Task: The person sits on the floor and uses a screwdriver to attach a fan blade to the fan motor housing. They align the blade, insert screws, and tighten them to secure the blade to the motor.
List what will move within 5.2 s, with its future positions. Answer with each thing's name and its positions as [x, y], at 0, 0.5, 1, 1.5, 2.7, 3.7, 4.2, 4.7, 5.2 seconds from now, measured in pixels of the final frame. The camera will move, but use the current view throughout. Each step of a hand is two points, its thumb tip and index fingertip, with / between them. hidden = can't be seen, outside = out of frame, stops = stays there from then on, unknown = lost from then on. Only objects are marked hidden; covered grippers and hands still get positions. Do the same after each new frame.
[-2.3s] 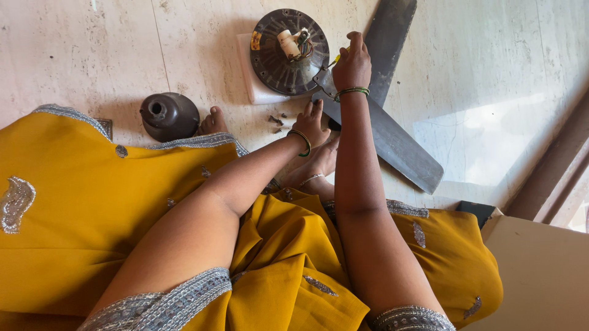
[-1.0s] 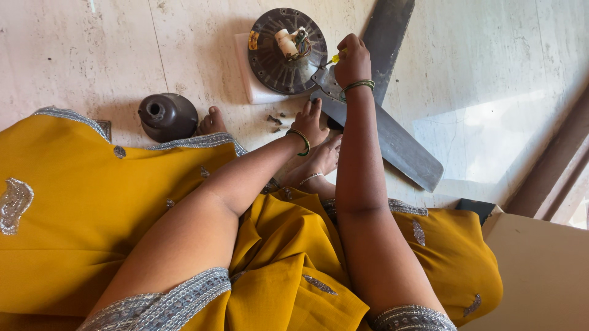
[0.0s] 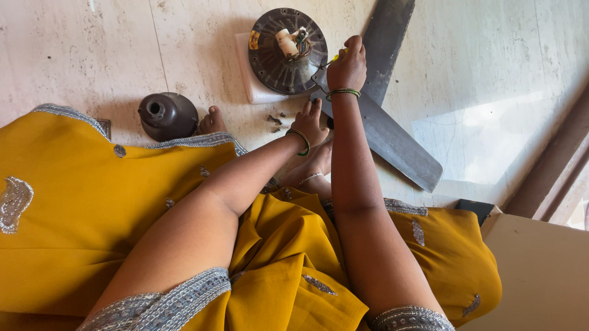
yellow-handled screwdriver: [335, 58] [338, 57] [337, 58] [339, 62] [353, 122] [327, 118] [333, 116] [340, 112] [337, 99]
small metal screw: hidden hidden hidden hidden [304, 96] [316, 90] [319, 84] [322, 78] [325, 72]
left hand: [326, 132]/[317, 98] [326, 132]/[317, 98] [325, 131]/[317, 97] [295, 113]/[296, 101] [306, 100]/[304, 96] [315, 93]/[313, 89] [314, 90]/[311, 90] [300, 84]/[300, 82] [315, 103]/[310, 92]
right hand: [343, 53]/[348, 47] [344, 56]/[349, 45] [343, 58]/[348, 47] [344, 62]/[351, 51] [358, 100]/[357, 92] [318, 89]/[320, 86] [317, 91]/[320, 92] [334, 82]/[337, 81] [326, 71]/[329, 70]

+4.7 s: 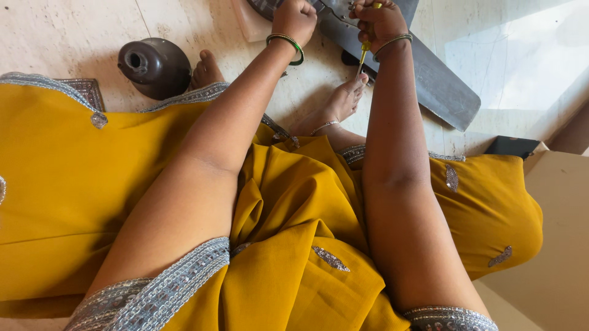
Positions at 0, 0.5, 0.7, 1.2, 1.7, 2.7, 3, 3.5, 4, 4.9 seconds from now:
yellow-handled screwdriver: [364, 47] [361, 30] [358, 25] [355, 26] [358, 23] [352, 29] stops
grey fan blade with metal bracket: [417, 69] [417, 69] [419, 58] [425, 28] [424, 30] [413, 55] stops
small metal screw: [341, 2] outside outside outside outside hidden hidden hidden hidden outside
left hand: [314, 13]/[314, 12] [333, 38]/[326, 24] [334, 33]/[329, 22] [342, 40]/[337, 29] [343, 23]/[345, 35] [335, 19]/[335, 29] [333, 20]/[331, 31] [323, 20]/[323, 6] [326, 33]/outside [321, 34]/outside
right hand: [357, 7]/[361, 5] outside outside outside outside outside outside outside outside outside

